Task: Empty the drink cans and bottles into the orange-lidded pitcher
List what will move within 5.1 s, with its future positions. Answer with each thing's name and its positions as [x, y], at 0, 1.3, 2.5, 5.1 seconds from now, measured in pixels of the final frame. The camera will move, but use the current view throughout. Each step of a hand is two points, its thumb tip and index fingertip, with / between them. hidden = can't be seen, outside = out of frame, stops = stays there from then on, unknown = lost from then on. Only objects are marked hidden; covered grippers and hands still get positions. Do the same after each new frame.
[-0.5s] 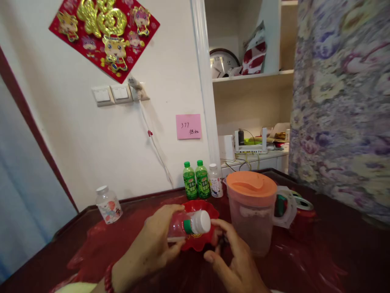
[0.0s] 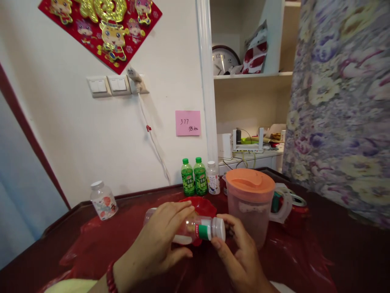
clear plastic bottle with green and red neck label: [185, 228] [177, 224] [174, 224] [161, 200]
white bottle cap: [219, 230] [210, 231] [206, 229] outside
left hand: [187, 242]/[195, 210] [170, 226]/[186, 209] [172, 228]/[183, 209] [165, 199]/[162, 188]
right hand: [216, 237]/[217, 218] [211, 237]/[210, 223] [208, 240]/[206, 221] unknown

